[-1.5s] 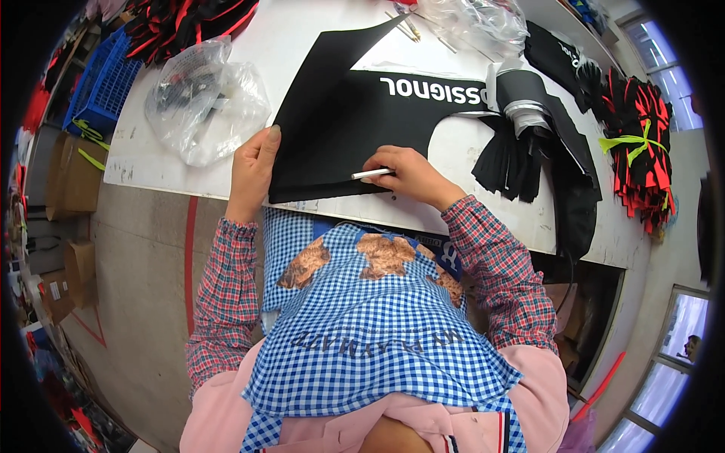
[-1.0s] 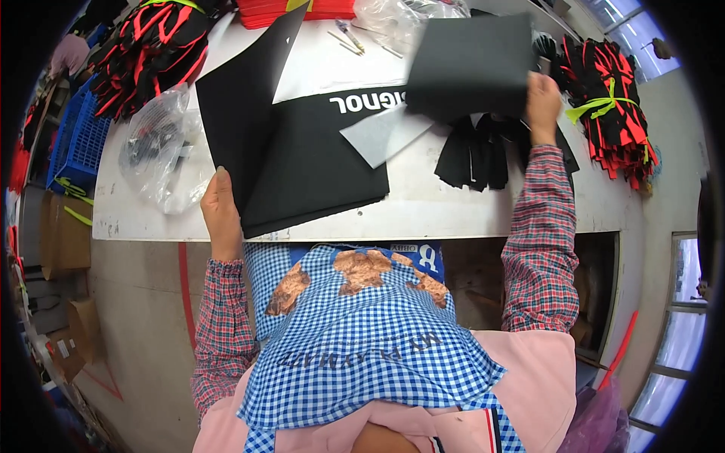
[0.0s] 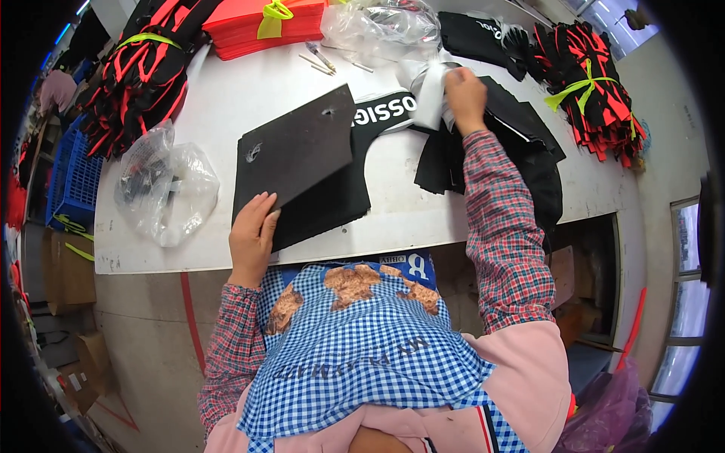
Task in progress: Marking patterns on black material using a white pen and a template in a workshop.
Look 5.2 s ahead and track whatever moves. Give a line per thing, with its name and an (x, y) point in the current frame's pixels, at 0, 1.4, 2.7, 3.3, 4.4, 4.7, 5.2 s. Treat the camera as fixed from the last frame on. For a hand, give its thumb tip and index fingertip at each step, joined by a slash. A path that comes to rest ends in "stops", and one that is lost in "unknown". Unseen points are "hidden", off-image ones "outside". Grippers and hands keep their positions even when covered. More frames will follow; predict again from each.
dark gray template sheet: (294, 149) (299, 170) (301, 173) (301, 172) (302, 174) (303, 174) hidden
white marking pen: hidden (370, 159) (362, 166) (360, 168) (360, 172) (383, 152) (362, 121)
translucent paper strip: (431, 93) (443, 82) stops
left hand: (275, 213)/(272, 195) (282, 238)/(272, 210) (275, 240)/(267, 215) (272, 241)/(265, 217) (268, 195)/(264, 173) (280, 201)/(279, 176) unknown
right hand: (448, 77)/(451, 79) (357, 177)/(373, 182) (352, 187)/(369, 192) (350, 189)/(368, 193) (352, 193)/(369, 195) (375, 150)/(379, 175) (343, 119)/(346, 129)

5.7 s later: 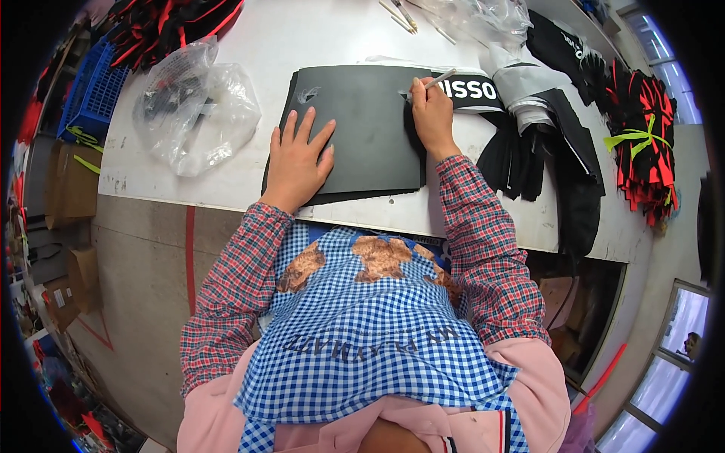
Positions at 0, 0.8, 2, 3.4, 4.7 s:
dark gray template sheet: hidden (373, 115) (358, 125) (297, 83) (312, 82)
white marking pen: (433, 83) (336, 76) (432, 80) (355, 189) (614, 164)
black Rossignol fabric panel: (467, 91) (467, 91) (467, 91) (363, 133) (573, 121)
right hand: (414, 81)/(415, 89) (316, 80)/(321, 87) (413, 89)/(401, 95) (353, 182)/(354, 176) (604, 155)/(607, 161)

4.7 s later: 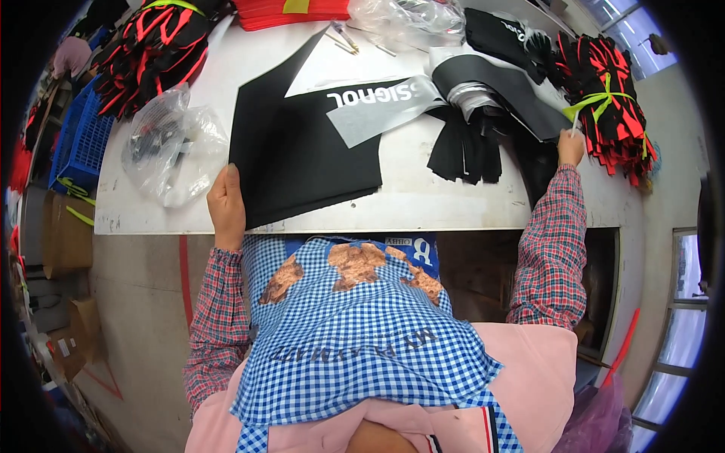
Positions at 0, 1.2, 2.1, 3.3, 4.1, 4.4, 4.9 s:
dark gray template sheet: (266, 113) (309, 143) (302, 145) (306, 144) (312, 146) stops
white marking pen: (573, 127) (429, 102) (449, 64) (377, 145) stops
black Rossignol fabric panel: (523, 100) (535, 122) stops
translucent paper strip: (383, 111) (406, 89) (399, 81) (466, 79) stops
left hand: (230, 167)/(238, 183) (295, 202)/(289, 179) (280, 203)/(275, 181) (286, 203)/(266, 176) (295, 207)/(282, 177) stops
right hand: (561, 121)/(566, 127) (420, 105)/(424, 102) (444, 69)/(450, 55) (367, 162)/(379, 165) (366, 163)/(382, 170) stops

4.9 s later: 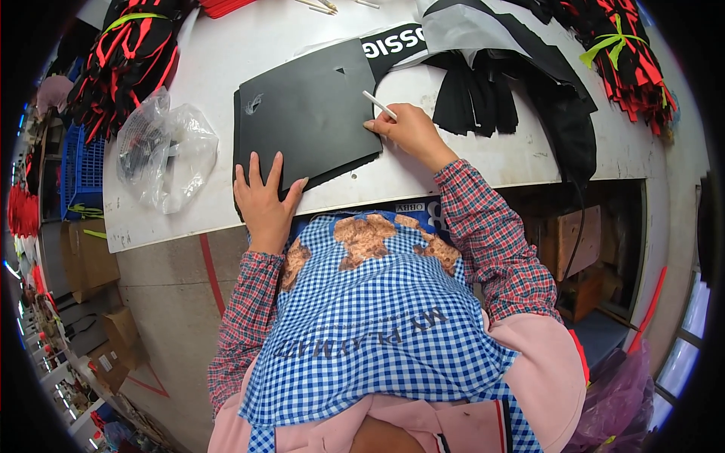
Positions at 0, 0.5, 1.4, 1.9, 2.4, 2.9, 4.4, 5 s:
dark gray template sheet: (307, 114) (308, 116) (310, 115) (310, 116) (310, 117) hidden (320, 102) (296, 101)
white marking pen: (381, 105) (381, 104) (433, 86) (386, 61) (365, 52) (368, 52) (270, 77) (432, 63)
left hand: (298, 181)/(278, 154) (273, 156)/(265, 143) (302, 152)/(285, 128) (300, 156)/(284, 130) (298, 158)/(283, 131) unknown
right hand: (367, 126)/(385, 133) (368, 124)/(385, 130) (410, 76)/(413, 103) (374, 54)/(366, 67) (346, 55)/(350, 62) (350, 55)/(355, 62) (254, 89)/(263, 93) (408, 71)/(401, 72)

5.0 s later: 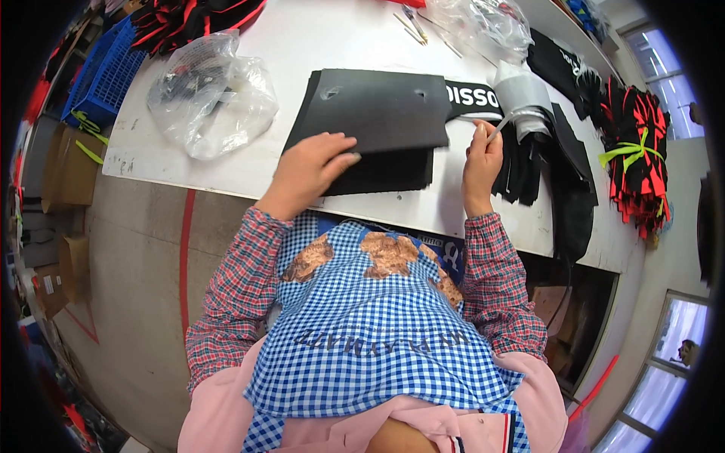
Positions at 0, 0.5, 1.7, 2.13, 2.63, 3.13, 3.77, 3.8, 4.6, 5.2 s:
dark gray template sheet: (379, 110) (315, 64) (318, 56) (350, 73) (381, 95) (375, 117) (373, 121) stops
white marking pen: (496, 129) (376, 165) (604, 165) (418, 147) hidden hidden (438, 130) (439, 130) (433, 137) (431, 135)
black Rossignol fabric panel: (464, 99) (370, 126) (564, 135) (578, 157) stops
translucent paper strip: hidden hidden (458, 122) (455, 120) (503, 80) (520, 89) (524, 94) stops
left hand: (350, 160)/(348, 140) (280, 111)/(286, 139) (279, 115)/(284, 140) (310, 127)/(309, 117) (337, 150)/(340, 131) (351, 180)/(346, 153) (335, 180)/(323, 145) (334, 180)/(323, 145) (324, 186)/(322, 155) (320, 184)/(318, 153)
right hand: (476, 127)/(468, 125) (384, 171)/(384, 144) (596, 159)/(601, 169) (426, 163)/(431, 141) (531, 79)/(534, 82) (528, 92)/(527, 96) (424, 143)/(434, 153) (424, 142)/(434, 153) (417, 149)/(426, 160) (413, 149)/(425, 163)

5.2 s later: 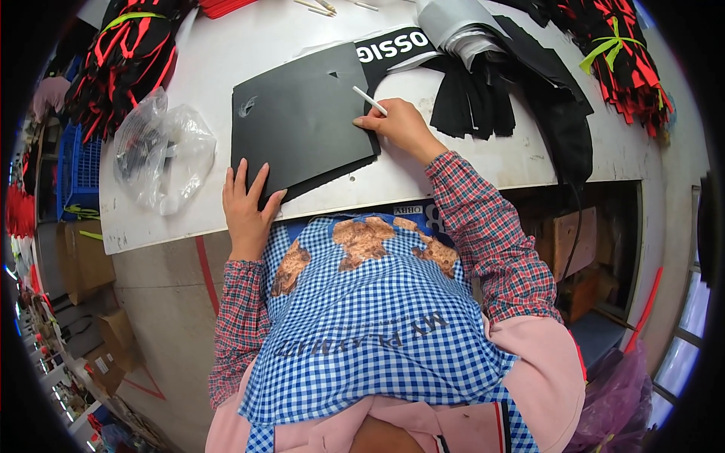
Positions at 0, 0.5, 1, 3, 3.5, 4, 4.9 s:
dark gray template sheet: (301, 118) (302, 119) (303, 115) (305, 121) (306, 122) (314, 106) (315, 104)
white marking pen: (370, 101) (370, 101) (370, 101) (359, 56) (361, 54) (270, 82) (281, 77)
left hand: (280, 192)/(266, 166) (277, 194)/(266, 167) (276, 185)/(265, 163) (286, 146)/(276, 121) (288, 146)/(277, 121) (294, 144)/(282, 119) (298, 147)/(282, 124)

